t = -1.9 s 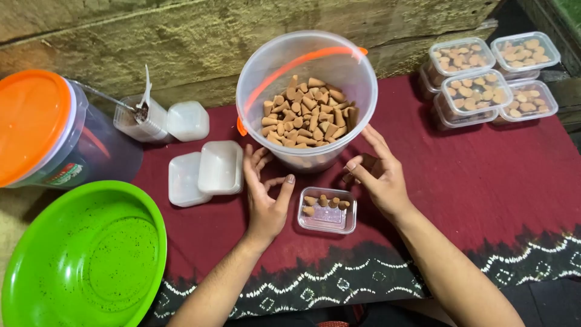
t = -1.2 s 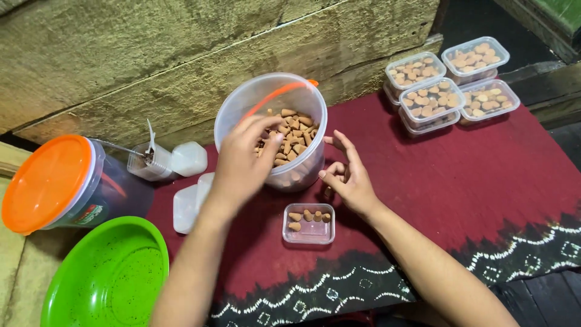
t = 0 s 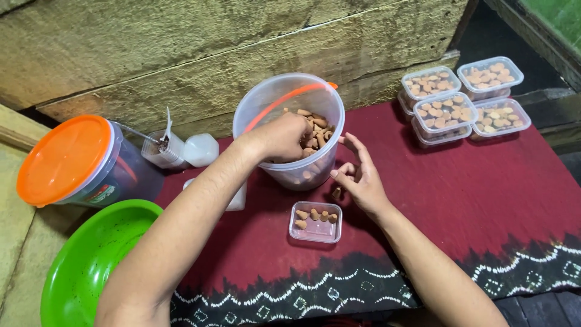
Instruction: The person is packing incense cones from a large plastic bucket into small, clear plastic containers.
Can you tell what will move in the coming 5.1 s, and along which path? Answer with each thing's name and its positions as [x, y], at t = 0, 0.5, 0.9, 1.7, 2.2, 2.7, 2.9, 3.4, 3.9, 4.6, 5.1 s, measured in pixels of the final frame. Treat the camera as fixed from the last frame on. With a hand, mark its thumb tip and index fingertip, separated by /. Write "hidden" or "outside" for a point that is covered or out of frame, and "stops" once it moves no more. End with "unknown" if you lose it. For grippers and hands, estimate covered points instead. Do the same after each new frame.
brown incense cone: hidden hidden hidden [307, 185] [321, 211] [314, 209] [324, 207] [328, 202] [319, 202] [323, 207] [322, 207]
brown incense cone: hidden hidden hidden [306, 169] [320, 196] [304, 195] [300, 201] [297, 202] [300, 202] stops
left hand: [309, 154]/[307, 149] [307, 157]/[307, 147] [315, 159]/[314, 148] [308, 195]/[297, 172] [325, 220]/[315, 203] [303, 206]/[300, 200] [301, 208]/[296, 203] [300, 208]/[293, 198] [303, 208]/[296, 199] stops
right hand: [332, 172]/[347, 134] [333, 171]/[348, 133] [334, 171]/[349, 132] [341, 185]/[362, 153] [326, 215]/[326, 204] [321, 209]/[321, 202] [328, 207]/[326, 199] [325, 206]/[328, 196] [317, 204]/[315, 199] [320, 218]/[325, 202] [321, 218]/[324, 203]

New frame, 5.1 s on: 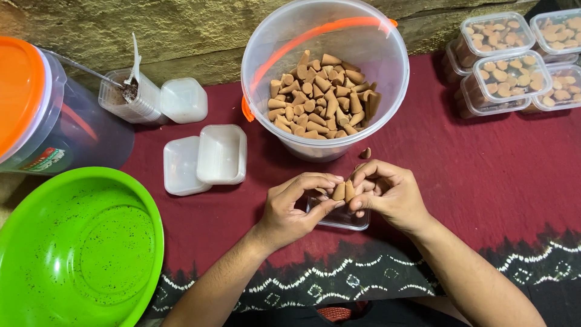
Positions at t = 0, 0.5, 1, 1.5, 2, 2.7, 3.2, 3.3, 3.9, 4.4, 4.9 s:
brown incense cone: [350, 191] [365, 183] [357, 188] [373, 151] [380, 143] [372, 145] [371, 146] [368, 149] [358, 169] [345, 183] [346, 187]
brown incense cone: [339, 192] [323, 181] [332, 192] [312, 180] hidden hidden hidden hidden hidden hidden hidden
brown incense cone: hidden hidden hidden hidden hidden hidden [373, 121] [376, 171] [332, 176] [332, 183] [333, 185]
left hand: [341, 196]/[334, 184] [327, 183]/[328, 172] [337, 196]/[331, 178] [325, 192]/[316, 178] [332, 84]/[344, 82] [331, 110]/[326, 104] [379, 132]/[378, 100] [386, 182]/[377, 155] [329, 174]/[328, 162] [329, 183]/[331, 171] [333, 185]/[334, 172]
right hand: [348, 205]/[352, 185] [364, 187]/[370, 174] [360, 188]/[364, 176] [382, 149]/[386, 142] [388, 142]/[394, 139] [380, 146]/[386, 139] [382, 147]/[384, 141] [382, 150]/[383, 145] [364, 173]/[366, 152] [347, 188]/[350, 176] [349, 186]/[351, 175]

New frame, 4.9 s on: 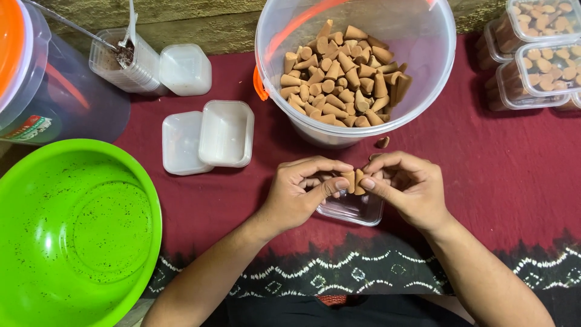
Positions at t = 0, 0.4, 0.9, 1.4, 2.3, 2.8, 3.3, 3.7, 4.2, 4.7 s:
brown incense cone: [360, 182] [363, 189] [349, 200] [331, 203] [326, 206] stops
brown incense cone: [349, 181] [326, 164] [325, 163] [327, 161] [330, 162] [349, 182] [358, 200] [361, 202] [363, 203] [366, 204]
left hand: [349, 181]/[351, 167] [325, 163]/[325, 148] [331, 171]/[318, 161] [329, 166]/[320, 159] [333, 171]/[324, 159] [344, 190]/[340, 176] [331, 168]/[331, 161] [331, 166]/[332, 159] [333, 163]/[334, 158] [326, 154]/[326, 159]
right hand: [364, 182]/[367, 170] [365, 186]/[364, 178] [353, 199]/[354, 197] [335, 208]/[333, 208] [350, 192]/[346, 188] [356, 185]/[357, 180] [362, 212]/[362, 204] [358, 209]/[371, 201] [361, 212]/[367, 204] [398, 154]/[390, 158]

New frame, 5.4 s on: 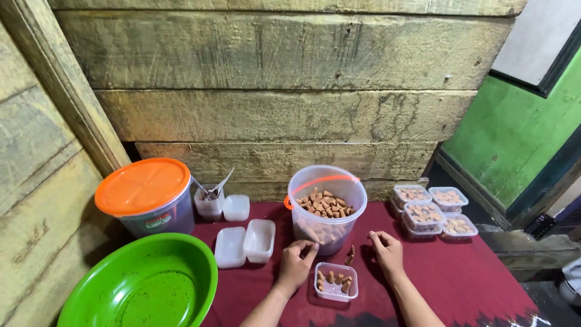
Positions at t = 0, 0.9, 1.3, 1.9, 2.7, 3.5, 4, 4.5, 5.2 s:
large clear bucket with orange handle: [326, 205] [326, 205] [327, 203] [329, 202] [338, 232] [326, 188] [325, 199] [328, 193] [328, 193]
brown incense cone: hidden hidden hidden hidden hidden hidden [361, 216] [350, 247] [341, 256]
brown incense cone: hidden hidden hidden hidden hidden hidden [356, 222] [354, 250] [345, 261]
left hand: [316, 245]/[318, 248] [289, 217]/[289, 221] [290, 215]/[286, 202] [288, 228]/[288, 214] [281, 252]/[281, 242] [286, 189]/[288, 184] [296, 216]/[279, 203] [337, 242]/[339, 238] [341, 249]/[338, 244]
right hand: [371, 233]/[368, 239] [363, 240]/[360, 241] [365, 246]/[362, 248] [371, 236]/[370, 237] [322, 194]/[323, 199] [325, 200]/[327, 203] [352, 231]/[350, 215] [349, 257]/[344, 244] [340, 266]/[337, 252]

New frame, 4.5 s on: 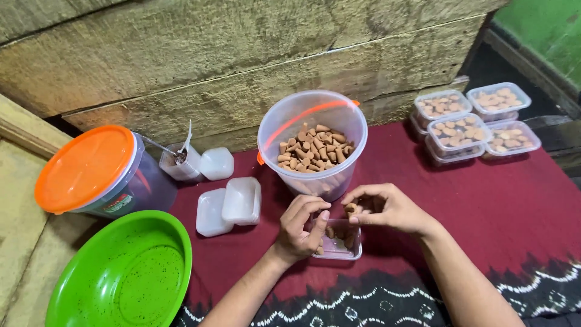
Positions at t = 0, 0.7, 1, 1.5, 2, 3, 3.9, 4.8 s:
brown incense cone: [350, 208] [341, 219] [339, 222] [313, 204] [320, 202] [332, 212] stops
brown incense cone: [357, 212] [346, 225] [349, 222] [354, 217] [359, 205] [344, 211] [342, 214] [375, 195]
left hand: [327, 212]/[329, 206] [335, 219]/[331, 211] [333, 220]/[332, 213] [314, 202]/[314, 197] [320, 203]/[318, 192] [333, 217]/[331, 198] [334, 221]/[334, 202] [330, 220]/[328, 202]
right hand: [350, 221]/[343, 204] [340, 232]/[336, 214] [338, 237]/[335, 218] [351, 227]/[349, 206] [355, 211]/[360, 197] [345, 218]/[348, 206] [340, 220]/[345, 208] [370, 200]/[376, 188]

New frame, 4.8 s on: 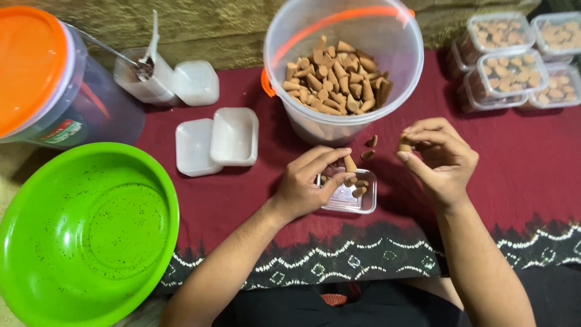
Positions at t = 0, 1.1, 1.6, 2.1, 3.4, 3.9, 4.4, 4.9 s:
brown incense cone: [350, 163] [334, 169] [338, 170] [337, 166] [350, 165] [354, 165] [345, 158] [344, 156]
brown incense cone: hidden hidden hidden hidden [360, 159] [377, 155] [393, 128] [379, 150]
left hand: [348, 171]/[350, 151] [339, 176]/[333, 160] [341, 177]/[337, 160] [338, 173]/[336, 154] [350, 170]/[352, 150] [353, 173]/[355, 150] [346, 166]/[345, 143] [344, 166]/[344, 143]
right hand: [398, 151]/[409, 138] [315, 91]/[322, 79] [353, 96]/[359, 93] [338, 95]/[339, 82] [361, 177]/[360, 146] [368, 174]/[372, 145] [392, 133]/[396, 125] [384, 152]/[382, 132]

